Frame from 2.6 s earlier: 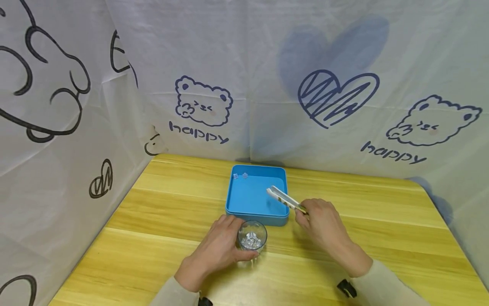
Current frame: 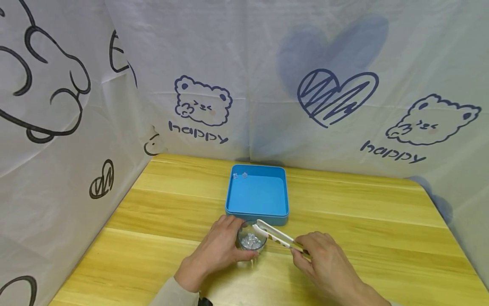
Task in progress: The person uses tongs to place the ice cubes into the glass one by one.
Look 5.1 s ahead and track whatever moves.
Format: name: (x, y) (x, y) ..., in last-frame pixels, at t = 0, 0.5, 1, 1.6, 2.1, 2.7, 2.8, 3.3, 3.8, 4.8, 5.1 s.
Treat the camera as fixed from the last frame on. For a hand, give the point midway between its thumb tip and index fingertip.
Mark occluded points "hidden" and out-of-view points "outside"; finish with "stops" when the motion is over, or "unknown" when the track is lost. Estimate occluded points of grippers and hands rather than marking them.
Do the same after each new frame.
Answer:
white and gold tongs: (281, 238) (281, 228) (279, 200) (278, 188) (272, 181) (264, 177) (262, 177) (258, 177) (255, 178) (263, 184) (269, 187)
clear ice cube: (244, 175) (244, 175) (244, 175) (244, 175) (244, 175) (244, 175) (244, 175) (244, 175) (244, 175) (252, 180) (256, 183)
right hand: (291, 242) (290, 234) (287, 208) (285, 196) (279, 189) (272, 184) (270, 184) (265, 183) (263, 183) (272, 189) (277, 192)

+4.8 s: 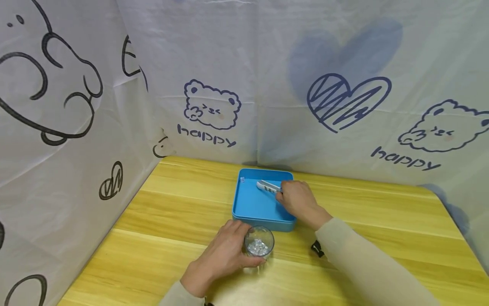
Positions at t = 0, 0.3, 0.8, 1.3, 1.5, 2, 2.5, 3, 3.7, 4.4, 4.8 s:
white and gold tongs: (270, 188) (276, 192) (281, 198) (281, 200) (281, 199) (285, 199) (286, 203) (287, 211) (287, 231) (285, 243) (285, 244)
clear ice cube: (259, 184) (264, 187) (268, 194) (267, 196) (268, 195) (269, 193) (269, 196) (269, 201) (263, 220) (259, 230) hidden
right hand: (279, 193) (284, 197) (289, 202) (289, 205) (291, 205) (294, 207) (295, 211) (297, 217) (296, 239) (294, 249) (295, 249)

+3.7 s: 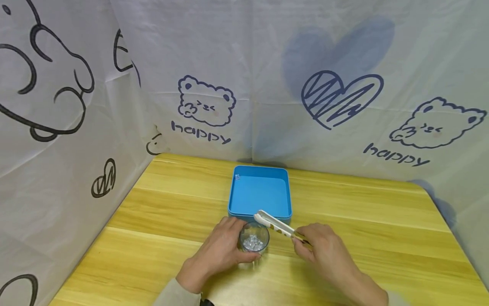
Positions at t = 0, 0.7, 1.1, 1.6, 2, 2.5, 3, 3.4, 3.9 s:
white and gold tongs: (281, 227) (280, 238) stops
clear ice cube: (258, 216) (254, 227) hidden hidden hidden hidden hidden hidden hidden
right hand: (291, 234) (288, 244) stops

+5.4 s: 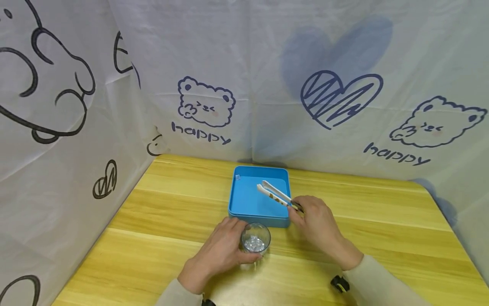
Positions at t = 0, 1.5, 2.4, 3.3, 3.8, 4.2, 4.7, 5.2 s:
white and gold tongs: (279, 196) (263, 181) (252, 182) (251, 181) (249, 181) (254, 181) (250, 181) (261, 186)
clear ice cube: (238, 177) (238, 177) (238, 177) (238, 177) (238, 177) (238, 177) (238, 176) (248, 182)
right hand: (287, 204) (270, 188) (260, 188) (258, 188) (257, 187) (261, 188) (258, 187) (269, 193)

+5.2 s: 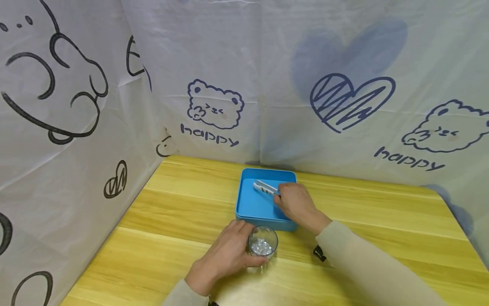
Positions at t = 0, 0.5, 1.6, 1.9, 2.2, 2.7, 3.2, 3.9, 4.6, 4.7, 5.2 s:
white and gold tongs: (268, 189) (281, 194) (293, 202) (294, 208) (296, 215) (295, 227) (292, 237) stops
clear ice cube: (256, 184) (266, 189) (276, 193) (274, 198) (274, 203) (271, 216) (266, 226) (264, 230) hidden hidden hidden
right hand: (277, 195) (291, 202) (302, 210) (302, 215) (304, 222) (307, 235) (301, 242) stops

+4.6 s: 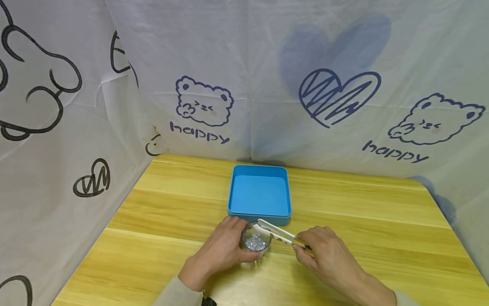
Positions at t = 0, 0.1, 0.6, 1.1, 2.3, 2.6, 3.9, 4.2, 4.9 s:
white and gold tongs: (282, 235) (282, 235) (282, 235) (286, 231) (324, 216) (327, 217) (359, 225) (363, 226) (365, 228)
right hand: (291, 240) (291, 240) (291, 239) (296, 238) (327, 226) (330, 227) (361, 230) (366, 233) (369, 241)

